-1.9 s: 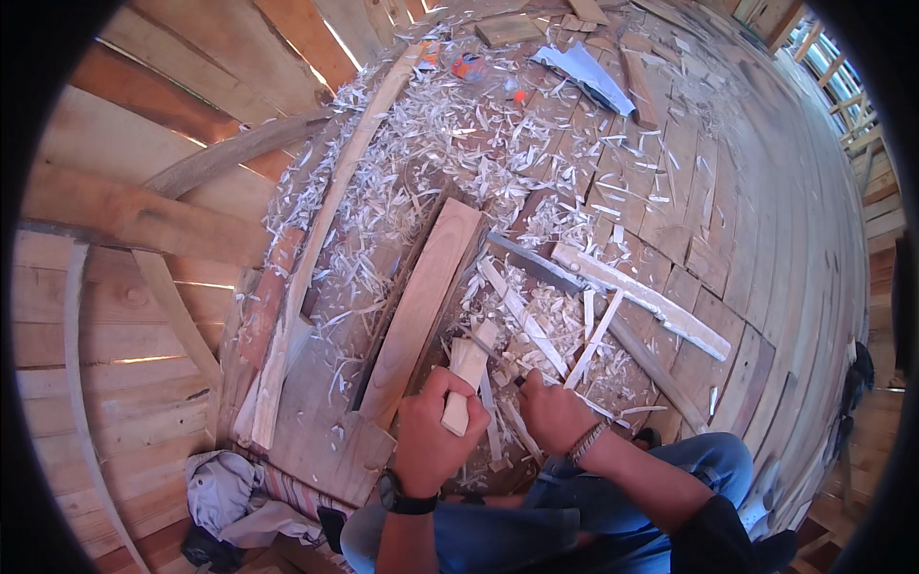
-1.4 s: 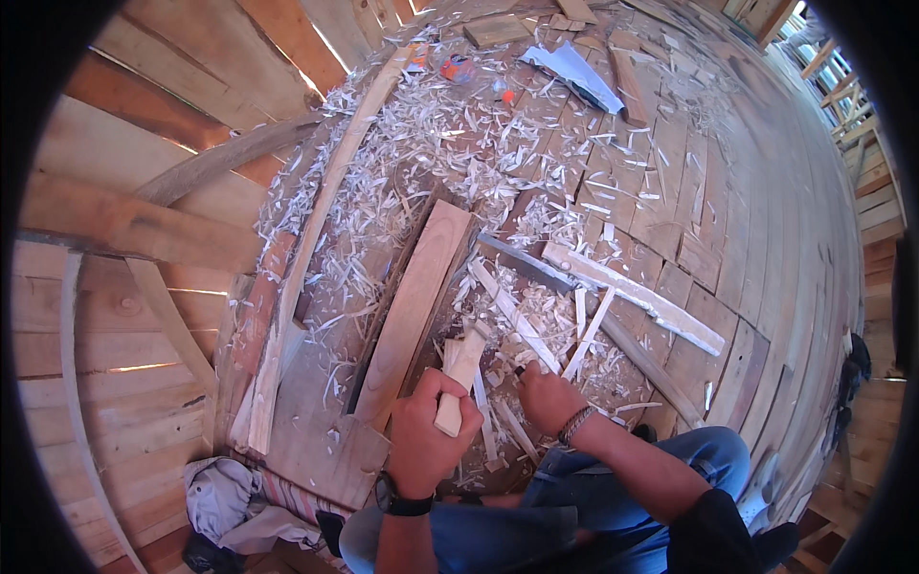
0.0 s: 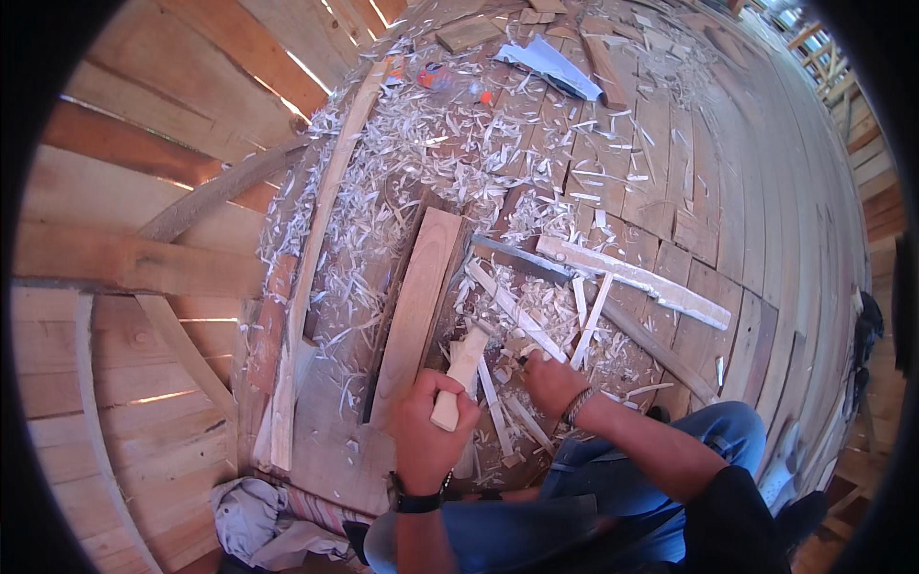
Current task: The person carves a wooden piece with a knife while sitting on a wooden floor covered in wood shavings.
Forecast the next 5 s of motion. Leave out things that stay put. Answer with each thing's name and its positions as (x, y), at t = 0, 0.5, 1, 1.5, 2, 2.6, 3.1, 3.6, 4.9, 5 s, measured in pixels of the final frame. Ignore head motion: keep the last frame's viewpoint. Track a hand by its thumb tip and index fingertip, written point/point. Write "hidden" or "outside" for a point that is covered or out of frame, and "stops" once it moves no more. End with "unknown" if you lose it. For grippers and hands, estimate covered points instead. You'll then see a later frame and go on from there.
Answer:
curved knife with wooden handle: (510, 349) (506, 349) (501, 352) (492, 356) (481, 372) (506, 353) (500, 357) (488, 361) (496, 357) (487, 364)
right hand: (522, 379)/(534, 371) (526, 377)/(532, 370) (519, 373)/(526, 368) (520, 376)/(528, 370) (513, 392)/(526, 385) (525, 389)/(530, 380) (522, 392)/(524, 383) (515, 390)/(523, 381) (516, 388)/(523, 380) (510, 396)/(519, 386)

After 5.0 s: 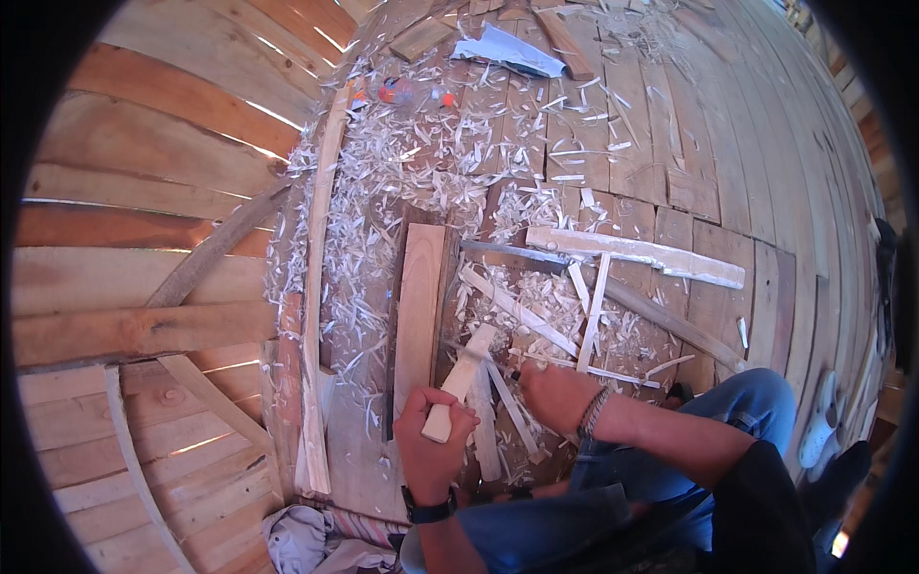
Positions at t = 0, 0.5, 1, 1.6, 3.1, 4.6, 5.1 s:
short pale wooden slat: (459, 380) (458, 381) (458, 381) (458, 381) (455, 379) (458, 384) (462, 418)
curved knife with wooden handle: (498, 364) (483, 379) (485, 375) (500, 364) (513, 344) (515, 348) (616, 221)
left hand: (462, 406)/(453, 404) (458, 405)/(450, 404) (462, 405)/(454, 403) (459, 405)/(452, 403) (459, 401)/(450, 399) (463, 404)/(455, 403) (454, 482)/(438, 477)
right hand: (524, 394)/(534, 382) (520, 398)/(531, 385) (524, 392)/(534, 380) (527, 392)/(535, 381) (545, 365)/(546, 359) (542, 369)/(544, 361) (585, 286)/(589, 307)

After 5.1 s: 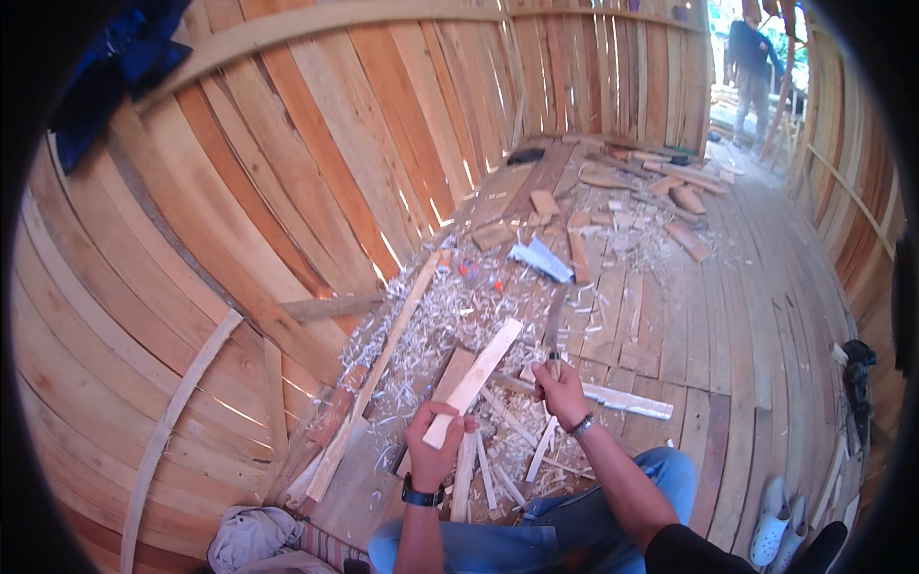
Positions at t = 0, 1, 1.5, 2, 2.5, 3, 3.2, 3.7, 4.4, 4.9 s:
short pale wooden slat: (472, 382) outside outside outside (674, 461) (617, 372) (522, 389) (502, 397) (526, 391) (534, 394)
curved knife with wooden handle: (553, 339) (812, 481) (840, 468) (845, 410) (751, 315) (675, 328) (612, 371) (614, 334) (637, 328) (650, 330)
left hand: (458, 418)/(451, 413) outside outside outside (657, 512)/(660, 495) (624, 418)/(626, 406) (549, 426)/(548, 416) (446, 408)/(453, 399) (437, 402)/(449, 399) (426, 411)/(442, 401)
right hand: (535, 365)/(537, 379) (725, 563)/(742, 548) (759, 545)/(773, 529) (762, 503)/(777, 490) (693, 406)/(712, 388) (646, 406)/(663, 387) (597, 445)/(617, 427) (588, 409)/(609, 389) (605, 375)/(620, 368) (614, 372)/(630, 369)

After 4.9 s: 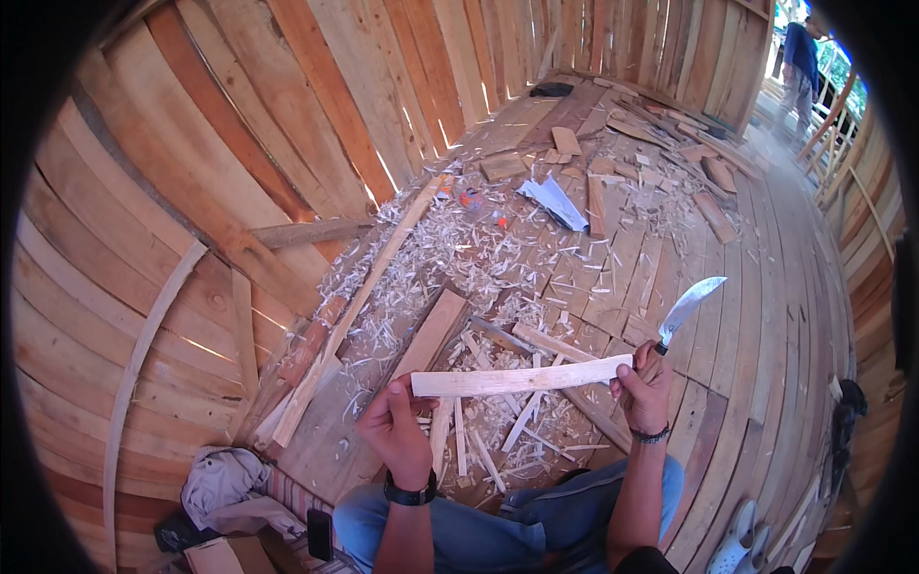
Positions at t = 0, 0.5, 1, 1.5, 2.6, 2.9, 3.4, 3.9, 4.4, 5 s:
short pale wooden slat: (523, 379) (499, 375) (446, 386) (477, 393) (482, 456) (484, 468) (494, 473) (502, 486) (513, 491) (518, 498)
curved knife with wooden handle: (671, 324) (651, 326) (582, 353) (548, 381) (521, 455) (532, 454) (531, 456) (543, 464) (569, 443) (551, 470)
left hand: (391, 385)/(412, 373) (469, 391)/(475, 373) (428, 383)/(444, 379) (464, 391)/(473, 400) (462, 451)/(484, 448) (465, 461)/(487, 453) (477, 465)/(494, 458) (487, 480)/(500, 478) (501, 485)/(506, 492) (506, 492)/(509, 497)
right hand: (620, 364)/(639, 363) (596, 369)/(616, 367) (563, 406)/(573, 402) (498, 452)/(521, 433) (537, 489)/(562, 476) (539, 488)/(568, 477) (543, 493)/(563, 485) (562, 483)/(581, 477) (570, 478)/(597, 471) (560, 497)/(589, 487)

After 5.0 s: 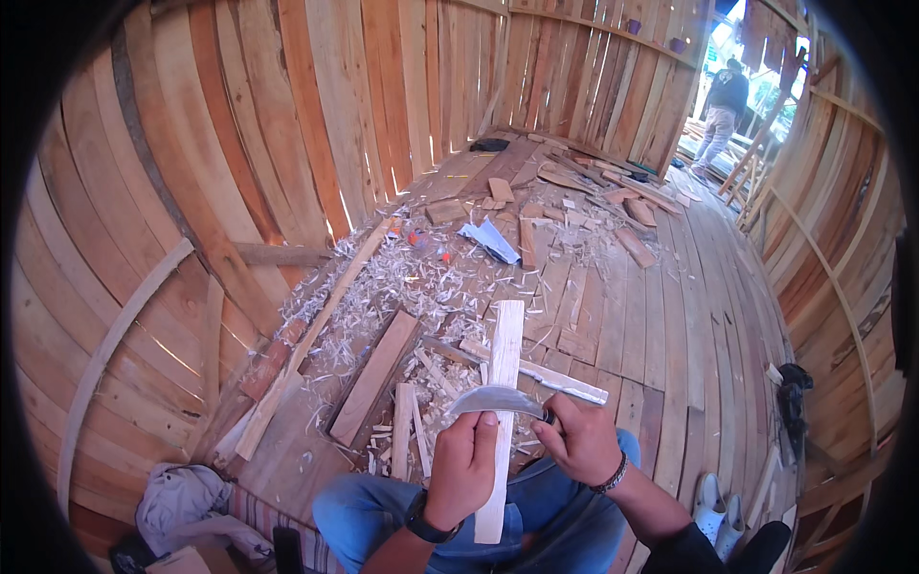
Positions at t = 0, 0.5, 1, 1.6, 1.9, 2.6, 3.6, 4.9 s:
short pale wooden slat: (500, 420) (503, 420) (512, 426) (515, 429) (513, 427) (508, 426) (526, 445) (528, 446)
curved knife with wooden handle: (520, 403) (533, 383) (553, 355) (543, 377) (561, 342) (543, 423) (576, 387) (563, 404)
left hand: (491, 412)/(492, 425) (495, 415)/(490, 434) (504, 427)/(499, 441) (507, 433)/(500, 446) (505, 430)/(502, 443) (493, 435)/(506, 428) (513, 450)/(517, 454) (520, 449)/(514, 466)
right hand: (533, 424)/(554, 415) (544, 408)/(563, 400) (551, 406)/(570, 397) (554, 398)/(575, 393) (570, 378)/(587, 375) (556, 450)/(578, 436) (580, 425)/(603, 416) (578, 420)/(602, 408)

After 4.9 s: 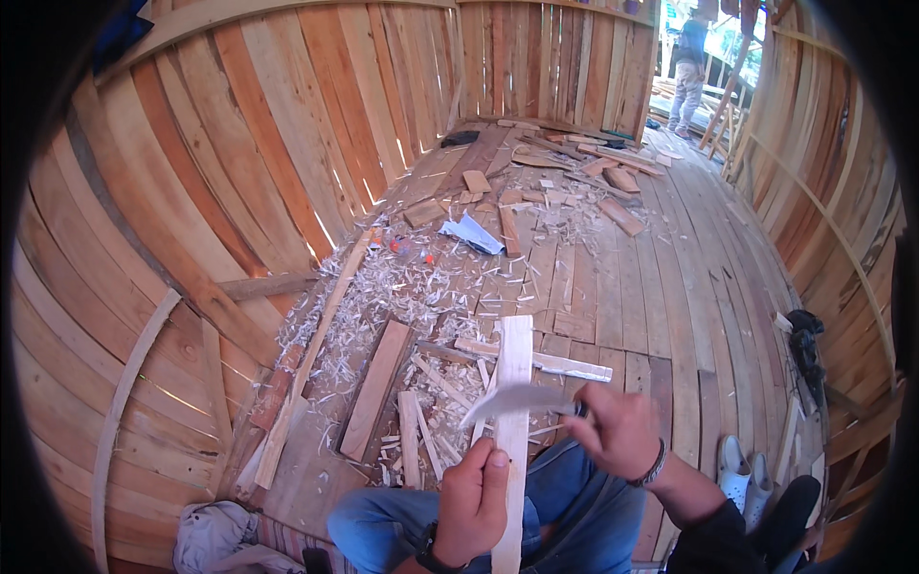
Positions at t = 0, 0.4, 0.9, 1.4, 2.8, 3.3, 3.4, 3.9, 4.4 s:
short pale wooden slat: (511, 448) (511, 449) (518, 447) (508, 437) (480, 410) (489, 394) (495, 394) (494, 376) (500, 382)
curved knife with wooden handle: (546, 399) (542, 401) (544, 389) (590, 330) (538, 418) (575, 392) (578, 389) (560, 407) (557, 414)
left hand: (502, 452)/(501, 469) (503, 454)/(504, 470) (512, 454)/(505, 472) (501, 449)/(499, 461) (478, 427)/(493, 421) (515, 448)/(527, 438) (516, 452)/(525, 454) (506, 443)/(508, 444) (497, 436)/(500, 413)
right hand: (563, 414)/(588, 398) (559, 422)/(580, 406) (562, 410)/(585, 397) (583, 366)/(582, 383) (525, 474)/(529, 465) (539, 456)/(542, 454) (543, 453)/(544, 451) (526, 471)/(539, 464) (525, 477)/(541, 473)

